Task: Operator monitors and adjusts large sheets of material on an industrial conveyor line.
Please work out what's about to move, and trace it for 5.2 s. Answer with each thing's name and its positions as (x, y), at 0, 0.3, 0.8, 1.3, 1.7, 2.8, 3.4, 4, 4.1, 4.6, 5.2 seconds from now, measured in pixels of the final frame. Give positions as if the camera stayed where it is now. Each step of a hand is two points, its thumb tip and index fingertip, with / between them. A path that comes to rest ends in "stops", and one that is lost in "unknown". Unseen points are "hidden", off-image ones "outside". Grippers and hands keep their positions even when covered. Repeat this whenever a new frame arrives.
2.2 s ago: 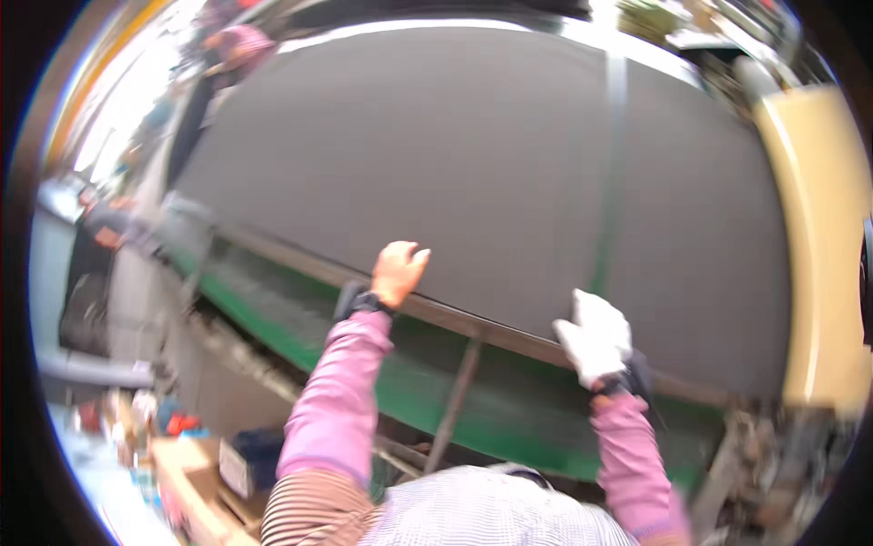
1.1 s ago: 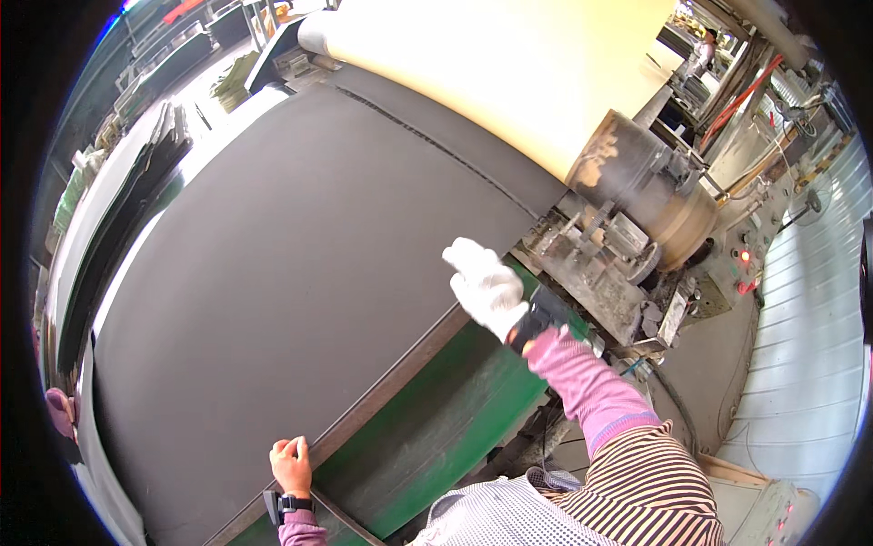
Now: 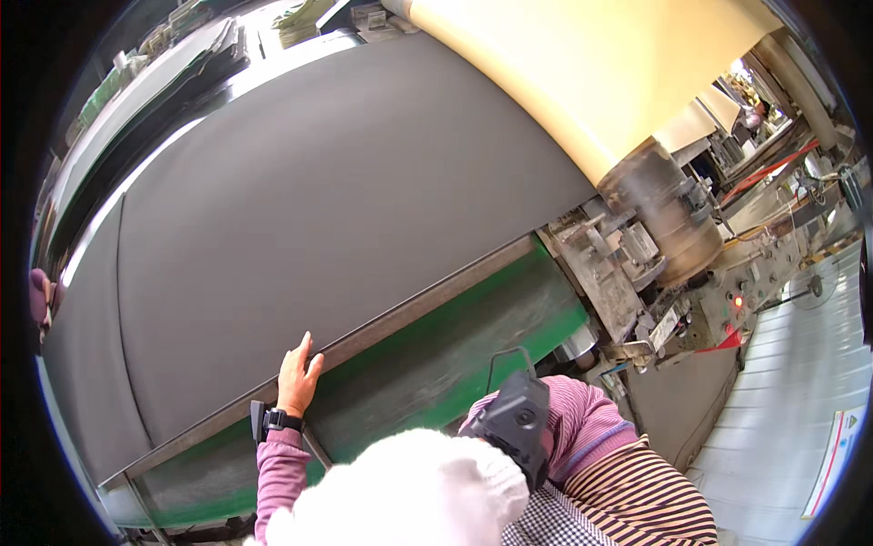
large dark gray sheet: (89, 348) (89, 348) (89, 348) (89, 348) (141, 280) (370, 168) (332, 198) (343, 180) stops
large dark gray sheet: hidden hidden hidden hidden hidden (77, 367) (77, 367) (77, 367) (77, 367) (77, 367) (155, 301)
left hand: (318, 363)/(305, 337) (257, 374)/(245, 366) (289, 370)/(282, 368) (225, 381)/(210, 375) (201, 417)/(187, 412) (280, 378)/(274, 368) (255, 377)/(234, 364) (304, 359)/(282, 346) (274, 369)/(253, 366) (305, 356)/(284, 349) (216, 399)/(191, 396)
right hand: outside (386, 538)/outside (396, 414)/(382, 395) (326, 332)/(326, 304) (329, 313)/(344, 278) (507, 233)/(511, 231) (429, 348)/(426, 332) (403, 435)/(396, 422) (417, 421)/(409, 413) (397, 426)/(391, 415) (334, 335)/(335, 311)

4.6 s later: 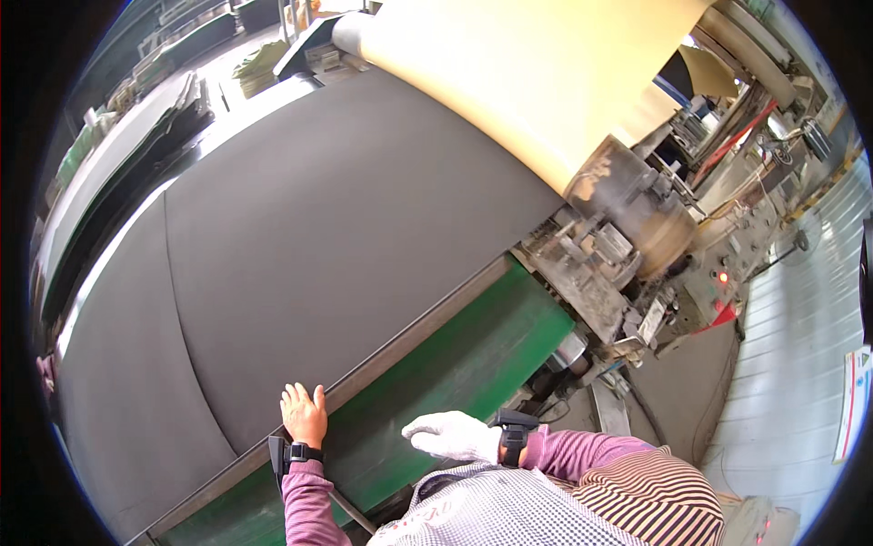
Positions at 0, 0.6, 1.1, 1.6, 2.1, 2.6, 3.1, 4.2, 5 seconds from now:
large dark gray sheet: (130, 369) (163, 353) (174, 329) (245, 282) (312, 238) (320, 236) (219, 317) stops
large dark gray sheet: hidden hidden hidden hidden hidden (82, 429) (82, 429) (82, 429) (195, 339)
left hand: (316, 391)/(294, 387) (233, 446)/(207, 445) (224, 442)/(201, 440) (311, 392)/(295, 383) (264, 425)/(261, 429) (316, 401)/(303, 382) (321, 382)/(297, 390) (277, 390)/(261, 385) (292, 416)/(278, 411)
right hand: (417, 439)/(409, 431) (343, 365)/(340, 342) (333, 370)/(333, 333) (421, 280)/(423, 274) (478, 258)/(480, 239) (413, 359)/(408, 344) (414, 434)/(403, 431) (432, 427)/(420, 419) (367, 341)/(360, 319)

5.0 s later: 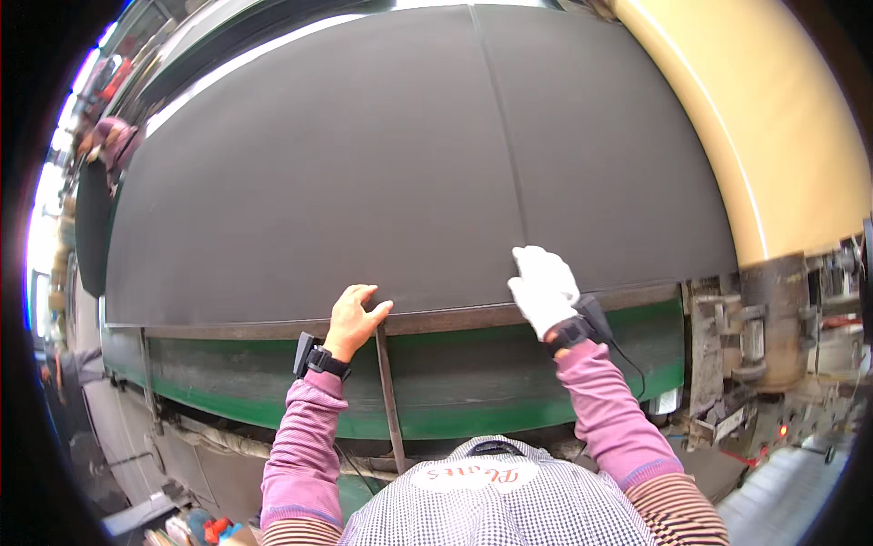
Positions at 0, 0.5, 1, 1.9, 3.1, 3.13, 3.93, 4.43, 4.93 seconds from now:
large dark gray sheet: (321, 171) (341, 166) (494, 148) stops
large dark gray sheet: hidden hidden hidden (145, 245) (145, 245) (145, 245) (245, 194) (422, 170) (568, 162)
left hand: (389, 305)/(375, 290) (312, 305)/(305, 304) (413, 303)/(408, 290) (411, 298)/(407, 289) (353, 279)/(334, 253) (345, 281)/(327, 256) (269, 295)/(267, 303) (345, 302)/(342, 291) (472, 297)/(463, 282)
right hand: (521, 280)/(525, 253) (639, 266)/(639, 246) (538, 398)/(537, 378) (516, 418)/(500, 405) (537, 410)/(528, 401) (536, 412)/(528, 402) (568, 444)/(564, 437) (563, 490)/(563, 486) (557, 462)/(557, 461)

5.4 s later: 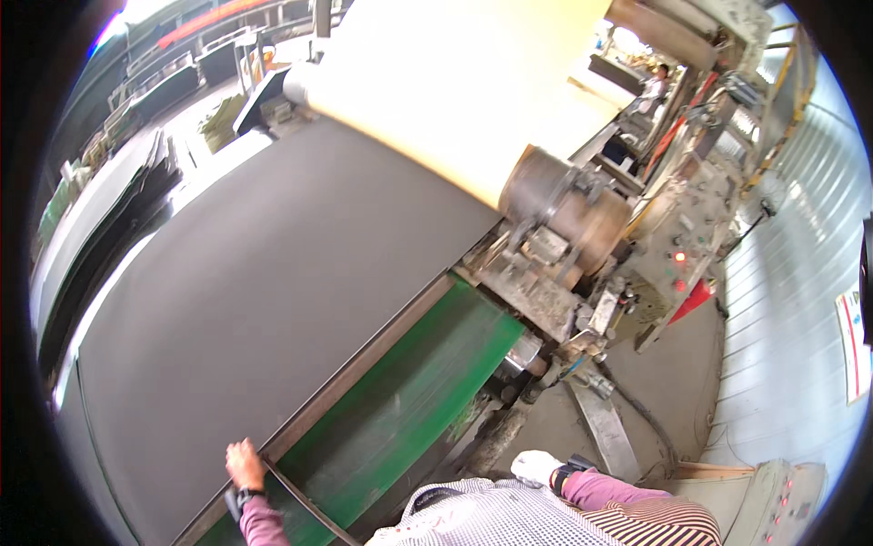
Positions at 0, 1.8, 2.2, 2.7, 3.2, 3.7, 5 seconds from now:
large dark gray sheet: hidden (140, 428) (153, 432) (194, 359) (248, 313) (267, 298) (267, 298)
left hand: (252, 449)/(248, 442) (231, 446)/(216, 439) (278, 413)/(256, 409) (199, 490)/(204, 498) (263, 452)/(255, 455) (262, 442)/(263, 429) (265, 435)/(263, 429)
right hand: (513, 468)/(518, 471) (530, 452)/(539, 449) (524, 447)/(532, 444) (528, 466)/(535, 463) (519, 478)/(524, 478) (514, 476)/(517, 476) (520, 470)/(525, 468)

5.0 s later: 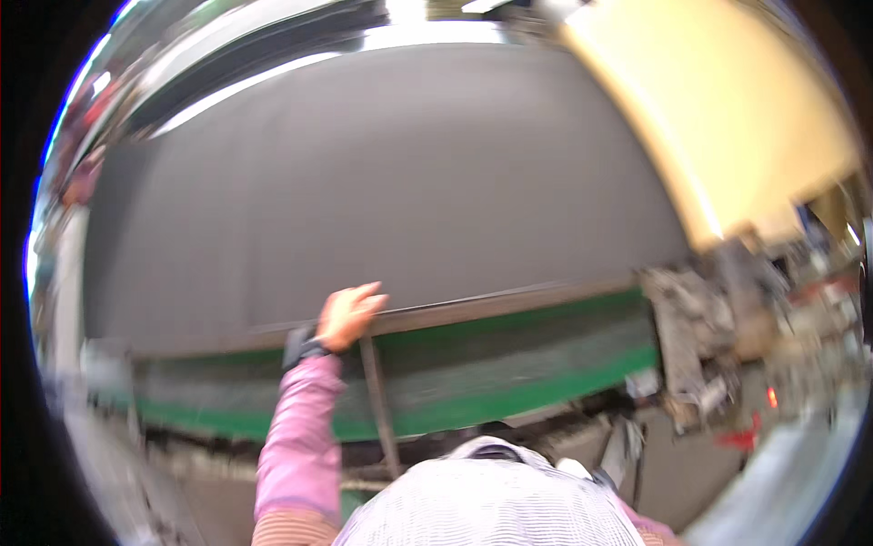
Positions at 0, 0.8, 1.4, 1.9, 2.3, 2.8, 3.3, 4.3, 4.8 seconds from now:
large dark gray sheet: (164, 232) (235, 212) (346, 192) (424, 176) (454, 173) (401, 178) stops
large dark gray sheet: hidden hidden hidden hidden (123, 231) (123, 231) (123, 231) (206, 210) (266, 197)
left hand: (379, 301)/(374, 292) (300, 298)/(276, 291) (257, 313)/(251, 323) (346, 314)/(345, 309) (458, 302)/(448, 293) (301, 301)/(295, 311) (427, 296)/(405, 298) (307, 266)/(294, 262) (299, 305)/(283, 299)
right hand: (549, 469)/(551, 471) (560, 466)/(567, 467) (561, 481)/(565, 483) (552, 468)/(553, 472) (549, 468)/(549, 469) (556, 472)/(558, 472) (566, 446)/(568, 449) (566, 465)/(571, 467) (562, 469)/(565, 470)

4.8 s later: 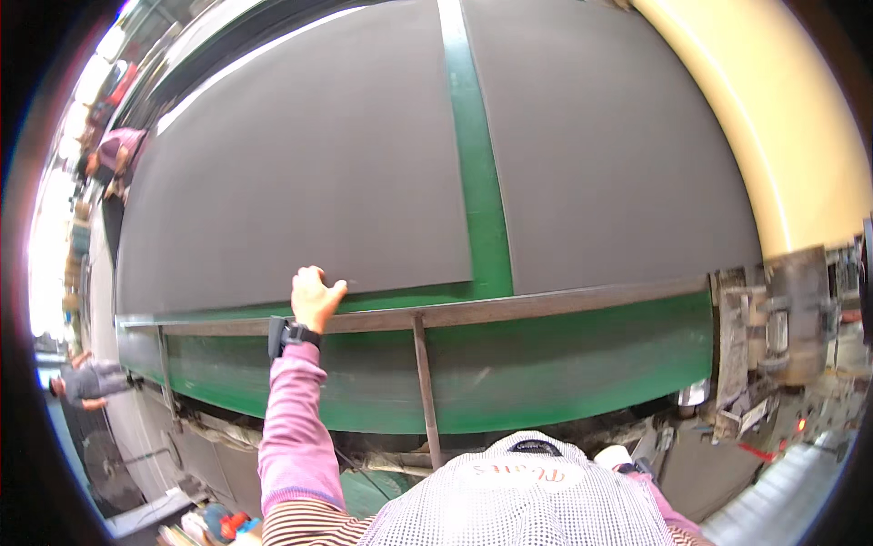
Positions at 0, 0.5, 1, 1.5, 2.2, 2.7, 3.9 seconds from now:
large dark gray sheet: (300, 164) (393, 160) (466, 139) (487, 131) stops
large dark gray sheet: hidden hidden hidden hidden (134, 251) (134, 251) (308, 171)
left hand: (339, 284)/(321, 277) (408, 280)/(404, 267) (356, 293)/(349, 293) (518, 293)/(492, 283) (461, 288)/(452, 265) (378, 291)/(376, 283) (382, 288)/(362, 280)
right hand: (597, 463)/(599, 463) (592, 462)/(593, 463) (584, 459)/(584, 461) (580, 457)/(580, 457) (586, 456)/(586, 456) (588, 462)/(592, 460) (590, 464)/(593, 463)

